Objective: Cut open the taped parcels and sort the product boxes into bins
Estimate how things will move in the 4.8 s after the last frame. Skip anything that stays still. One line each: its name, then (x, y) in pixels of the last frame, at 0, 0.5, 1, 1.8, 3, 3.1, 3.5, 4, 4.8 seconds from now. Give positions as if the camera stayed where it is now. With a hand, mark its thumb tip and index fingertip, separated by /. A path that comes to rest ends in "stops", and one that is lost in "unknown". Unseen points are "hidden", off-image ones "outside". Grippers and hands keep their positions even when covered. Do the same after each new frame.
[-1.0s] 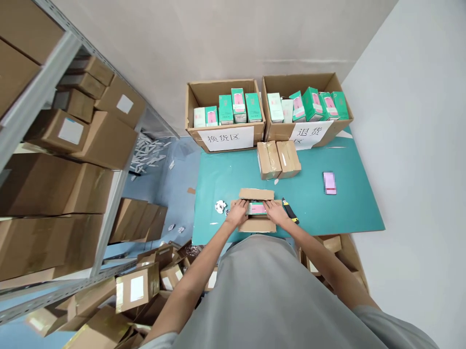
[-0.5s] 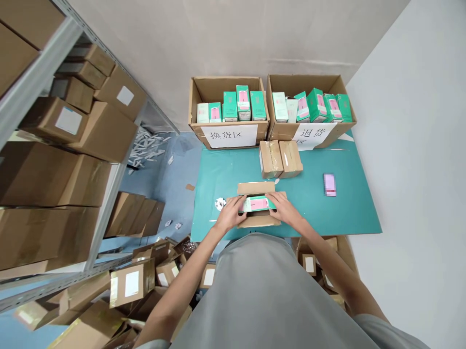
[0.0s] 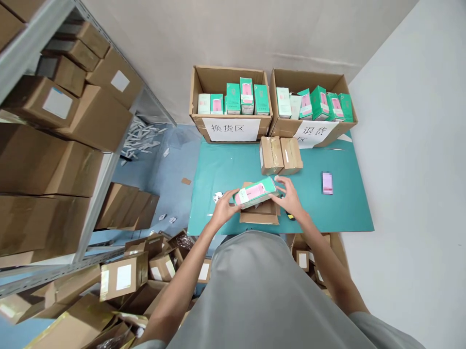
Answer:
green and pink product box: (256, 192) (249, 190) (228, 198) (225, 203) (230, 199) (231, 200) (233, 196) (230, 196) (234, 198)
left hand: (243, 204)/(241, 190) (249, 211)/(241, 203) (227, 219)/(220, 210) (217, 222)/(216, 209) (217, 214)/(220, 206) (216, 213)/(221, 206) (216, 213)/(218, 208) (219, 215)/(216, 203) (222, 218)/(217, 204)
right hand: (270, 194)/(271, 180) (256, 169)/(258, 167) (232, 178)/(236, 173) (234, 184)/(237, 178) (238, 180)/(242, 174) (239, 182)/(241, 174) (239, 182)/(244, 173) (237, 179)/(244, 172) (243, 182)/(247, 175)

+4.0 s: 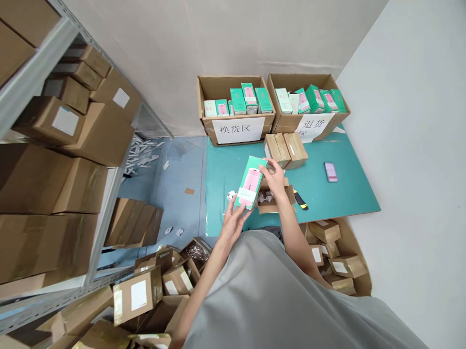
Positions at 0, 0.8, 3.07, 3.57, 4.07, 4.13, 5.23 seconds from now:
green and pink product box: (251, 183) (255, 185) (256, 195) (244, 202) (249, 195) (250, 190) (219, 99)
left hand: (243, 203)/(237, 194) (247, 205)/(238, 195) (248, 206)/(242, 197) (243, 177)/(238, 170) (234, 192)/(233, 190) (234, 193)/(234, 193) (219, 105)/(218, 102)

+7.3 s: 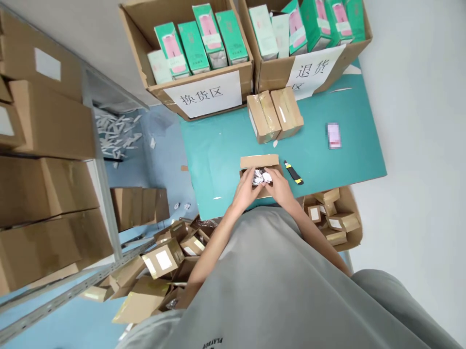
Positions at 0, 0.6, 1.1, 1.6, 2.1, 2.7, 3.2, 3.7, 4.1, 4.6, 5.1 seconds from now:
open small cardboard carton: (261, 177) (260, 176) (241, 190) (177, 268) (176, 293) stops
crumpled white paper scraps: (261, 177) (259, 175) (239, 196) (159, 308) hidden hidden hidden hidden hidden hidden hidden
taped brown parcel with white label: (287, 111) (287, 111) (287, 111) (287, 111) (287, 111) (287, 111) (287, 111) (283, 110) (289, 115) (287, 167) (242, 188)
left hand: (264, 183)/(257, 167) (221, 175)/(226, 176) (215, 206)/(224, 205) outside/(158, 329) (167, 329)/(170, 322) (210, 214)/(210, 213) (267, 172)/(261, 174) (283, 163)/(275, 167) (274, 172)/(269, 173) (239, 185)/(238, 186) (229, 197)/(224, 184)

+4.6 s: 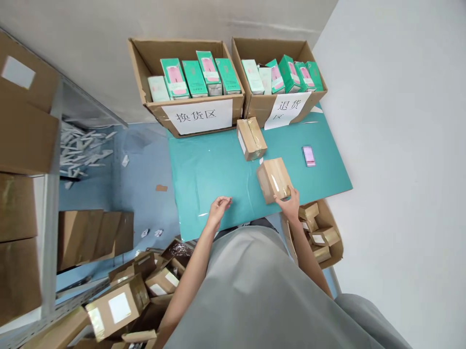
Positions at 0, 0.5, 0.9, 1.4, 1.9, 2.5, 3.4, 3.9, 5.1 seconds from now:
taped brown parcel with white label: (275, 180) (232, 201) (236, 199) (241, 193) (243, 195) (244, 192) (243, 188) (241, 194) (242, 196)
left hand: (230, 197)/(228, 200) (218, 212)/(212, 199) (221, 217)/(212, 204) (227, 208)/(223, 206) (225, 208)/(226, 209) (218, 201)/(222, 197) (227, 204)/(225, 199) unknown
right hand: (275, 196)/(286, 184) (251, 214)/(243, 196) (255, 213)/(257, 192) (258, 198)/(256, 192) (262, 199)/(260, 196) (263, 187)/(259, 185) (258, 194)/(258, 195) (262, 194)/(260, 199) (262, 200)/(258, 196)

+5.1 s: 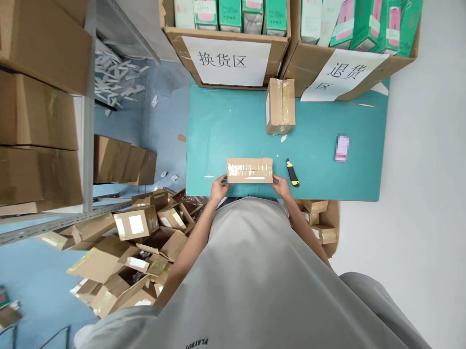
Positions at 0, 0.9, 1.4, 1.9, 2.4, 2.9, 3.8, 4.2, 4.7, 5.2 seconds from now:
taped brown parcel with white label: (250, 171) (253, 173) (270, 174) (251, 174) (231, 175) (212, 174) (246, 173) (248, 166) (251, 174) (253, 161)
left hand: (230, 183)/(230, 175) (235, 176)/(233, 170) (282, 199)/(280, 186) (238, 180)/(234, 172) (210, 177)/(209, 171) (205, 174)/(205, 174) (226, 158)/(226, 161) (229, 166)/(225, 165) (229, 163)/(232, 169) (232, 160)/(227, 157)
right hand: (269, 181)/(267, 176) (270, 175)/(273, 183) unknown

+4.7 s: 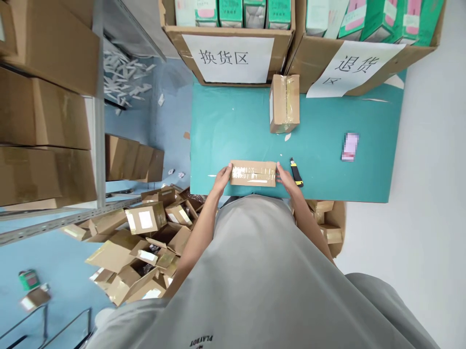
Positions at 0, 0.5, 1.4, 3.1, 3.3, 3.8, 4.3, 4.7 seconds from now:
taped brown parcel with white label: (253, 174) (255, 161) (252, 171) (252, 170) (254, 161) (254, 168) stops
black and yellow utility knife: (296, 173) (296, 173) (296, 173) (282, 166) (285, 172) (265, 171) (235, 174) (234, 173)
left hand: (231, 163)/(235, 169) (234, 161)/(230, 156) (268, 132)/(259, 120) (233, 148)/(229, 154) (235, 165)/(228, 155) (236, 177)/(237, 164) stops
right hand: (276, 161)/(270, 169) (278, 156)/(275, 156) (285, 125)/(292, 123) (280, 157)/(277, 158) (286, 161)/(283, 161) (268, 170)/(271, 167) (242, 174)/(244, 169) (244, 171)/(244, 170)

